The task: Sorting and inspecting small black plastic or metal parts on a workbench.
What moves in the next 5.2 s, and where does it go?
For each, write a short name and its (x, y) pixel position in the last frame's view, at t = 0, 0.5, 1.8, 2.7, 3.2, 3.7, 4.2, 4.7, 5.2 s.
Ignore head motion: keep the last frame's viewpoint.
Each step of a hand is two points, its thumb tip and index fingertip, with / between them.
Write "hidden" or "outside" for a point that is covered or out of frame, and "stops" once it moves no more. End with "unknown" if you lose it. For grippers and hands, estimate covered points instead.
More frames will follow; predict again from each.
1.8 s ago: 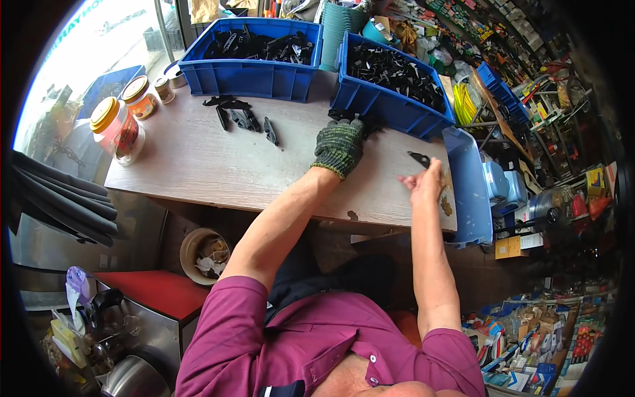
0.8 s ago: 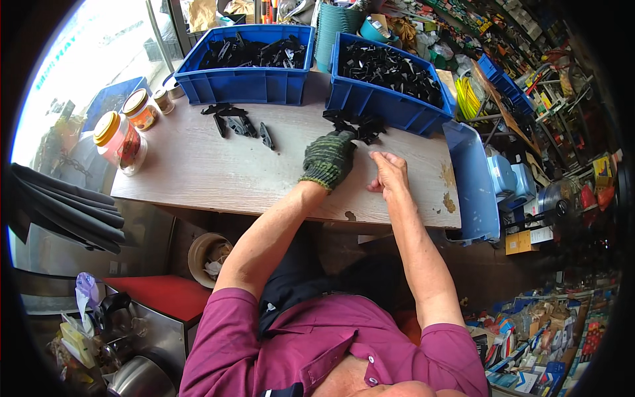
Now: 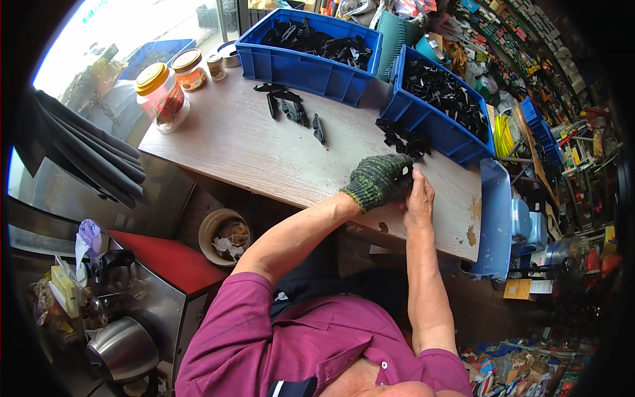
long black plastic part: (319, 128) (333, 134) (397, 183) (462, 188) hidden hidden hidden hidden hidden
long black plastic part: (289, 110) (289, 110) (289, 110) (289, 110) (289, 110) (289, 110) (289, 110) (326, 113) (375, 156)
long black plastic part: (301, 113) (301, 113) (301, 113) (301, 113) (301, 113) (301, 113) (301, 113) (338, 127) (327, 129)
small black clip: hidden hidden hidden hidden (396, 158) (396, 174) (404, 184) (404, 183) (409, 183)
left hand: (409, 179)/(409, 162) (326, 136)/(332, 121) (387, 180)/(389, 171) (383, 136)/(389, 133) (394, 155)/(392, 165) (402, 180)/(398, 165) (367, 160)/(361, 141) (326, 131)/(326, 119) (366, 163)/(366, 155)
right hand: (418, 166)/(408, 174) (416, 172)/(407, 188) (411, 178)/(405, 192) (479, 190)/(469, 191) (416, 169)/(405, 166) (403, 178)/(396, 177) (412, 177)/(404, 190) (414, 176)/(406, 189) (419, 178)/(406, 186)

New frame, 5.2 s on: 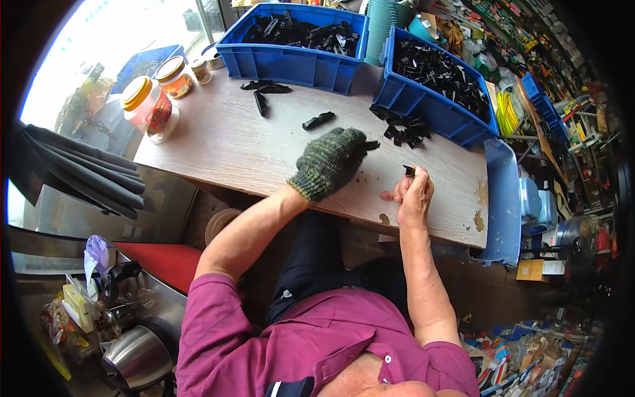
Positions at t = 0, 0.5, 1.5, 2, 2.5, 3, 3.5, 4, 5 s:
long black plastic part: (370, 146) (401, 176) (398, 180) (397, 182) (443, 175) (476, 170) hidden hidden hidden
long black plastic part: (319, 121) (319, 121) (319, 121) (319, 121) (319, 121) (319, 121) (319, 121) (319, 121) (392, 180)
small black clip: hidden hidden hidden hidden hidden hidden (402, 157) (404, 162) (408, 172)
left hand: (362, 153)/(361, 145) (391, 174)/(389, 167) (398, 184)/(394, 168) (386, 178)/(385, 175) (401, 182)/(401, 168) (391, 135)/(394, 129) (401, 148)/(402, 149) (399, 160)/(395, 147) (382, 180)/(381, 171)
right hand: (419, 165)/(407, 175) (419, 169)/(406, 173) (414, 174)/(411, 188) (411, 171)/(402, 176) (415, 173)/(412, 188) (487, 175)/(476, 180) (409, 161)/(406, 158) (404, 163)/(398, 168) (419, 167)/(409, 178)

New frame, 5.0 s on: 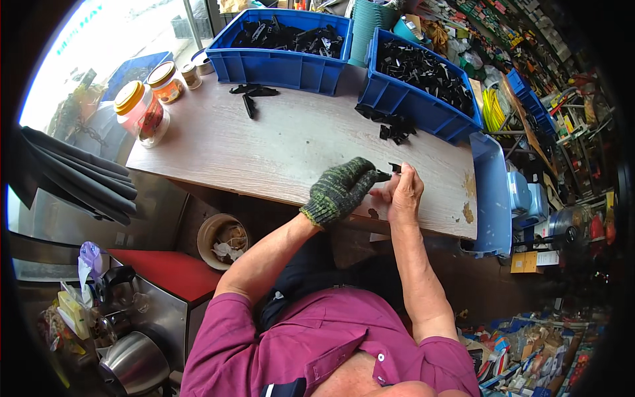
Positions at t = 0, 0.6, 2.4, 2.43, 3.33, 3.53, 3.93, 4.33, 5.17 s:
long black plastic part: (249, 106) (249, 106) (249, 106) (249, 106) (249, 106) (301, 123) (376, 171) (381, 171) (469, 167)
long black plastic part: (264, 91) (264, 91) (264, 91) (264, 91) (264, 91) (264, 91) (264, 91) (264, 91) (302, 110)
small black clip: hidden hidden (405, 148) (401, 150) (371, 166) (378, 165) (386, 164) (385, 169) hidden
left hand: (370, 176)/(369, 168) (391, 173)/(389, 160) (331, 143)/(331, 133) (341, 147)/(341, 137) (361, 147)/(357, 142) (307, 126)/(294, 118) (365, 174)/(366, 163) (375, 167)/(375, 155) (293, 109)/(296, 105)
right hand: (406, 163)/(396, 174) (407, 168)/(401, 180) (413, 143)/(410, 150) (411, 146)/(408, 153) (381, 158)/(377, 166) (388, 156)/(382, 169) (399, 157)/(388, 169) (394, 164)/(388, 176) (476, 167)/(469, 173)

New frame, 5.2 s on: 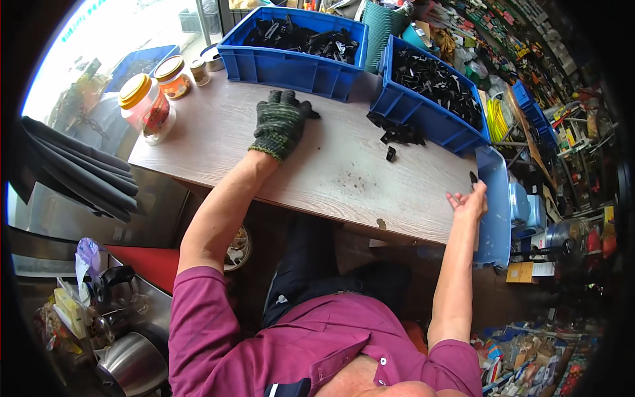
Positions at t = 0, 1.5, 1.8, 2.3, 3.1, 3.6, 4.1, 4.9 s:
long black plastic part: (312, 114) (341, 147) (341, 147) (350, 145) (392, 184) (403, 182) (405, 181) (421, 178)
small black clip: (391, 154) (383, 166) (386, 171) (386, 177) (400, 179) hidden hidden hidden
left hand: (302, 113)/(306, 110) (370, 163)/(380, 147) (382, 174)/(385, 162) (357, 152)/(349, 138) (380, 187)/(381, 175) (393, 185)/(394, 168) (395, 182)/(396, 170) (396, 179)/(395, 167)
right hand: (480, 179)/(472, 184) (387, 166)/(384, 171) (390, 167)/(382, 173) (391, 169)/(385, 179) (411, 171)/(400, 182) (415, 173)/(407, 185) (416, 173)/(408, 189) (410, 175)/(406, 189)

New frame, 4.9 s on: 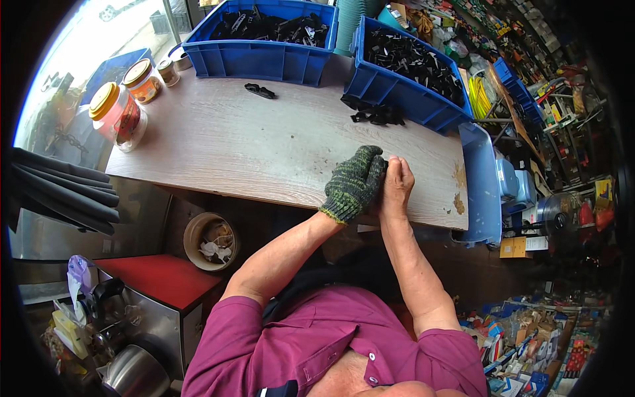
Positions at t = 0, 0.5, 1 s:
left hand: (378, 162)/(376, 149) (365, 126)/(366, 115) (368, 135)/(368, 130)
right hand: (393, 156)/(389, 172) (432, 151)/(422, 161) (421, 146)/(418, 149)

